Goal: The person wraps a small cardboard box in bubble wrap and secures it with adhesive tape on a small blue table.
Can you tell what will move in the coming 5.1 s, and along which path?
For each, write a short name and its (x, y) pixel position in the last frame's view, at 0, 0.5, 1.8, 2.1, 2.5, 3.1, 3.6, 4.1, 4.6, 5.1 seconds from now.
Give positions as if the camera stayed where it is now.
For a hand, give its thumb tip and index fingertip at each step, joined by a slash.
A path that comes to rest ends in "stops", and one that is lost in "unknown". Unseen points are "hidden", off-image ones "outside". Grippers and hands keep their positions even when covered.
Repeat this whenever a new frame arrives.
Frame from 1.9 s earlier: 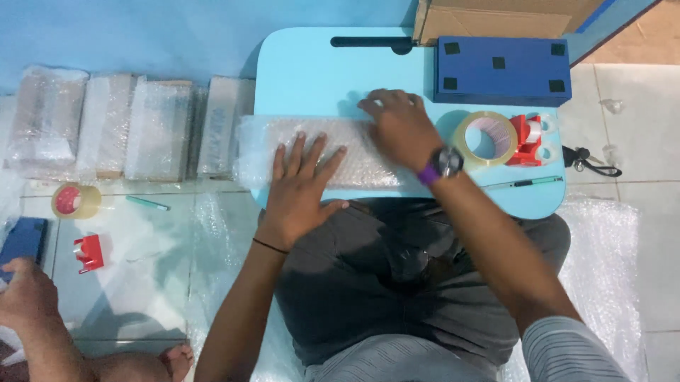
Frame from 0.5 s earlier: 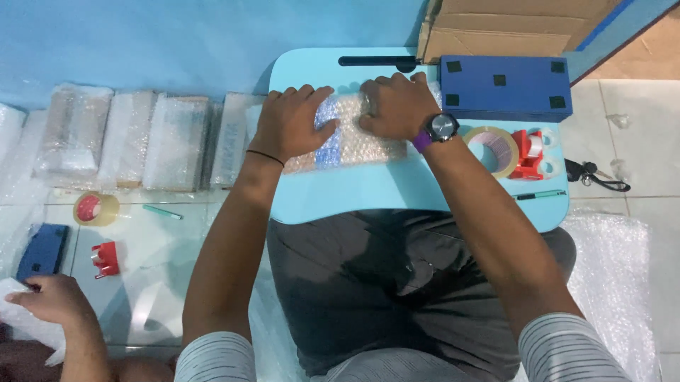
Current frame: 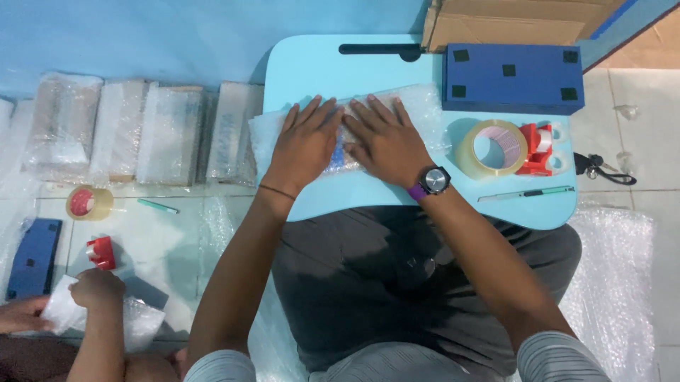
bubble-wrapped cardboard box with blue tape band: (346, 135) (342, 160) (368, 167) (366, 138) (372, 131) (369, 138) (372, 140) (372, 141) (365, 132) (362, 138)
left hand: (336, 136)/(341, 113) (368, 204)/(338, 167) (380, 179)/(385, 139) (387, 151)/(382, 117) (378, 159)/(378, 124) (369, 172)/(357, 132) (369, 174)/(359, 134) (367, 179)/(359, 136) (377, 212)/(383, 173) (368, 165)/(370, 131)
right hand: (351, 146)/(346, 118) (366, 182)/(363, 161) (388, 204)/(389, 169) (395, 217)/(383, 187) (401, 208)/(381, 185) (404, 206)/(384, 187) (411, 208)/(390, 184) (416, 207)/(393, 188) (401, 212)/(386, 185) (396, 204)/(380, 190)

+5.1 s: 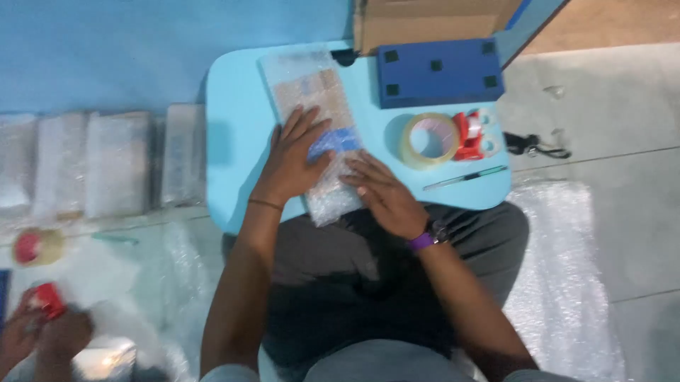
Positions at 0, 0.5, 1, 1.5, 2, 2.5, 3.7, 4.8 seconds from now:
left hand: (329, 157)/(327, 125) (329, 158)/(325, 125) (387, 166)/(383, 124) (461, 161)/(483, 105) (467, 152)/(485, 102) (466, 150)/(483, 101) (459, 149)/(474, 102) (475, 151)/(475, 130)
right hand: (359, 190)/(342, 179) (354, 195)/(342, 180) (477, 163)/(466, 156) (492, 139)/(480, 146) (482, 136)/(473, 147) (486, 156)/(478, 171) (479, 159)/(475, 167) (488, 170)/(483, 183)

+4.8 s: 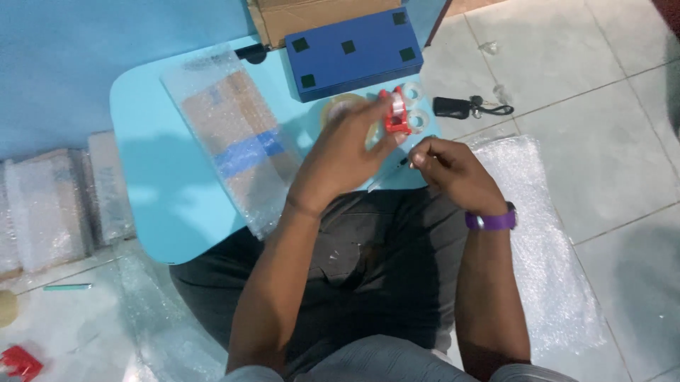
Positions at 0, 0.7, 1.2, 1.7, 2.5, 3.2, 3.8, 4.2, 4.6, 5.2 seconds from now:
bubble-wrapped cardboard box with blue tape band: (238, 143) (238, 143) (238, 143) (249, 137) (252, 129) (252, 130) (249, 128) (243, 147) (239, 177) (230, 170)
small piece of clear tape: (408, 161) (311, 181) (267, 162) (256, 105) (265, 115) (253, 113) (263, 118) hidden hidden hidden
left hand: (395, 137)/(395, 115) (293, 170)/(299, 169) (249, 163)/(254, 158) (281, 158)/(233, 118) (288, 156)/(251, 118) (288, 158)/(241, 115) (287, 160)/(256, 122) (265, 161)/(245, 142) (236, 171)/(220, 139) (173, 184)/(144, 168)
right hand: (415, 155)/(413, 169) (327, 178)/(338, 187) (285, 157)/(282, 162) (264, 103)/(280, 115) (270, 113)/(285, 120) (263, 109)/(278, 123) (270, 116)/(297, 103) (277, 117)/(281, 109) (260, 221)/(252, 179) (254, 170)/(255, 131)

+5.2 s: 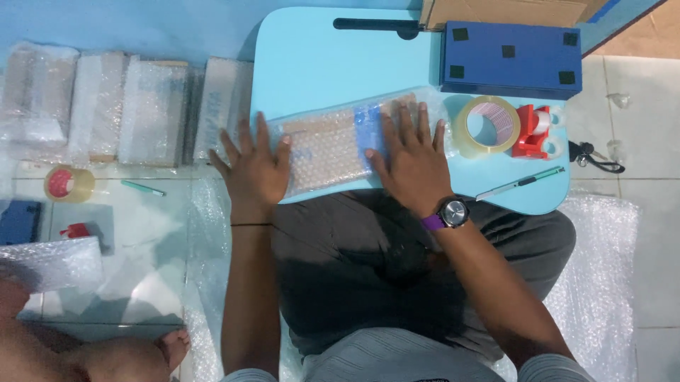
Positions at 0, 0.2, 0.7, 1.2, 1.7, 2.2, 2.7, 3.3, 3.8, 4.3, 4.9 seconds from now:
bubble-wrapped cardboard box with blue tape band: (348, 143) (353, 138) (363, 133) (381, 139) stops
large roll of clear packing tape: (487, 127) (487, 127) (487, 127) (493, 130) (494, 169) (500, 179) (483, 198) (464, 177) (454, 158) (462, 166) (490, 206)
left hand: (286, 140)/(261, 116) (348, 147)/(335, 113) (356, 142)/(341, 109) (423, 182)/(422, 147) (493, 202)/(463, 134) (493, 236)/(471, 163) (448, 238)/(431, 165) (414, 206)/(413, 147) (384, 184)/(410, 138) (406, 210)/(415, 144) (472, 263)/(469, 214)
right hand: (370, 150)/(381, 112) (361, 154)/(364, 123) (386, 154)/(384, 130) (482, 167)/(483, 152) (480, 207)/(485, 194) (495, 219)/(509, 206) (510, 238)/(545, 188) (512, 210)/(526, 172) (521, 182)/(460, 168) (516, 185)/(463, 170) (505, 193)/(467, 163)

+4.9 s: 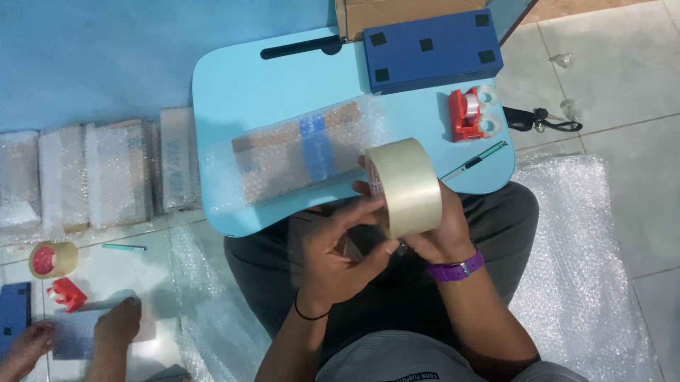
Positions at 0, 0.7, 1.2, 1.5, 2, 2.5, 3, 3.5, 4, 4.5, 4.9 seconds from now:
large roll of clear packing tape: (404, 188) (404, 205) (405, 210) (408, 210) (393, 191) (392, 191) (388, 188) (379, 186) (396, 214) (397, 212) (399, 218)
left hand: (398, 245)/(381, 200) (398, 259)/(374, 197) (397, 258)/(372, 203) (394, 263)/(372, 208) (398, 243)/(369, 200) (398, 240)/(369, 205) (392, 242)/(360, 207) (391, 238)/(348, 202) (381, 245)/(391, 217) (384, 229)/(383, 242) (375, 238)/(382, 248)
right hand: (419, 173)/(382, 152) (427, 176)/(413, 151) (440, 186)/(423, 176) (427, 191)/(423, 182) (419, 229)/(405, 208) (421, 226)/(408, 213) (411, 237)/(402, 215) (409, 213)/(385, 200) (423, 213)/(399, 204) (399, 205)/(393, 212) (402, 202)/(391, 209)

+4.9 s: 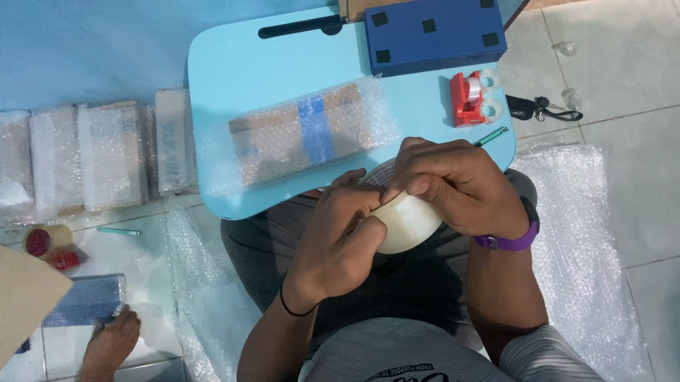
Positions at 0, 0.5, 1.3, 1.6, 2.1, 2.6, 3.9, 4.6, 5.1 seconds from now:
large roll of clear packing tape: (402, 207) (396, 202) (380, 191) (379, 192) (364, 178) (363, 176) (362, 175) (367, 176) (371, 177)
left hand: (377, 228)/(384, 238) (366, 238)/(377, 231) (359, 252)/(381, 225) (361, 254)/(379, 229) (373, 233)/(382, 216) (369, 231)/(380, 204) (367, 225)/(379, 205) (376, 230)/(381, 199) (374, 228)/(384, 206)
right hand: (406, 190)/(394, 198) (440, 161)/(428, 150) (416, 229)/(439, 198) (410, 236)/(430, 191) (414, 212)/(383, 194) (413, 213)/(379, 185) (394, 204)/(365, 170) (400, 201)/(377, 184) (399, 206)/(380, 178)

